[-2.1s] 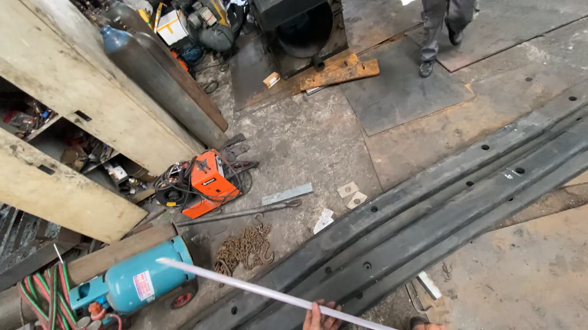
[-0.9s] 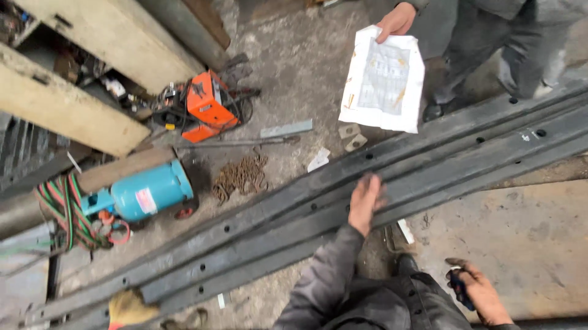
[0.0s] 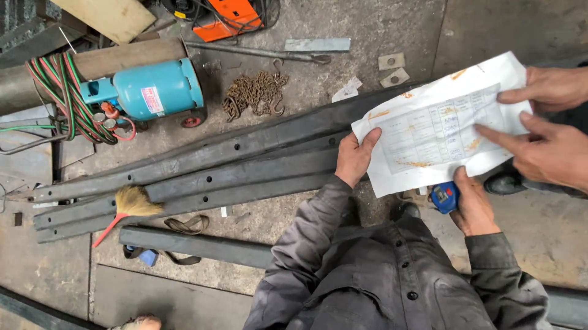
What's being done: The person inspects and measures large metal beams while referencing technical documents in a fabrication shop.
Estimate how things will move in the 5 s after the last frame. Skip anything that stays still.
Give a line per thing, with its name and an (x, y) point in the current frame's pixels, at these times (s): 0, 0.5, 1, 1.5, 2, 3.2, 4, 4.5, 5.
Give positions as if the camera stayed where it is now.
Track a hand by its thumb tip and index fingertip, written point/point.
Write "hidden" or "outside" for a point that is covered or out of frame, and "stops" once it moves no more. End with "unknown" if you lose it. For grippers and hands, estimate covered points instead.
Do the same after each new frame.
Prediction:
blue tape measure: (445, 197) (421, 198) (401, 200) (399, 202) stops
stained paper sheet with printed table: (441, 126) (426, 130) (399, 133) (389, 136) (387, 135) (382, 138) stops
left hand: (376, 132)/(377, 128) (364, 122)/(363, 118) (338, 130)/(336, 124) (328, 134)/(325, 128) (326, 136)/(325, 131) (324, 138)/(324, 133) stops
right hand: (462, 167)/(441, 166) (428, 169)/(425, 160) (405, 174)/(398, 169) (400, 175)/(393, 173) (400, 174)/(393, 170) (397, 171)/(389, 172) stops

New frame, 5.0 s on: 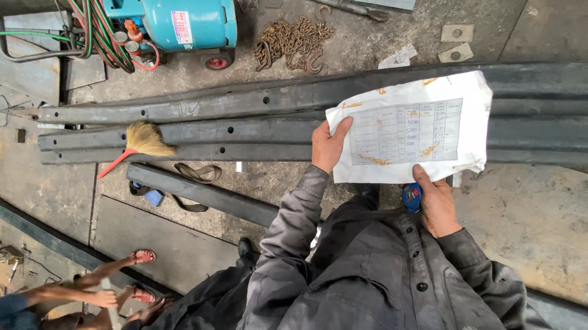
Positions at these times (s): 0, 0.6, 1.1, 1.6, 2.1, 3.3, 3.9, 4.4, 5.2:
left hand: (349, 121)/(349, 114) (350, 122)/(350, 115) (350, 122)/(350, 115) (351, 122)/(350, 116) (350, 122)/(350, 117) (356, 136)/(355, 128) stops

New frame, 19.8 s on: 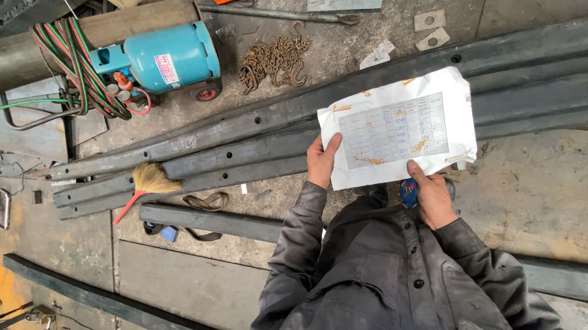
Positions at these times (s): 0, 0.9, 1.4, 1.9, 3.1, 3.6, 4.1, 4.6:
blue tape measure: (409, 192) (408, 191) (408, 191) (409, 192) (408, 180) (411, 184) (411, 188) (420, 195)
stained paper sheet with printed table: (397, 129) (396, 128) (397, 128) (397, 129) (384, 124) (387, 125) (398, 127) (414, 135)
left hand: (336, 137)/(339, 129) (336, 137)/(339, 130) (336, 138)/(339, 130) (337, 138)/(339, 130) (337, 137)/(339, 130) (345, 143)/(344, 137) (348, 146)/(345, 142) (357, 150)/(356, 145)
right hand: (413, 163)/(403, 164) (413, 163)/(404, 162) (413, 163)/(404, 163) (413, 164)/(404, 164) (408, 151)/(399, 158) (413, 154)/(401, 164) (414, 162)/(407, 174) (426, 168)/(417, 169)

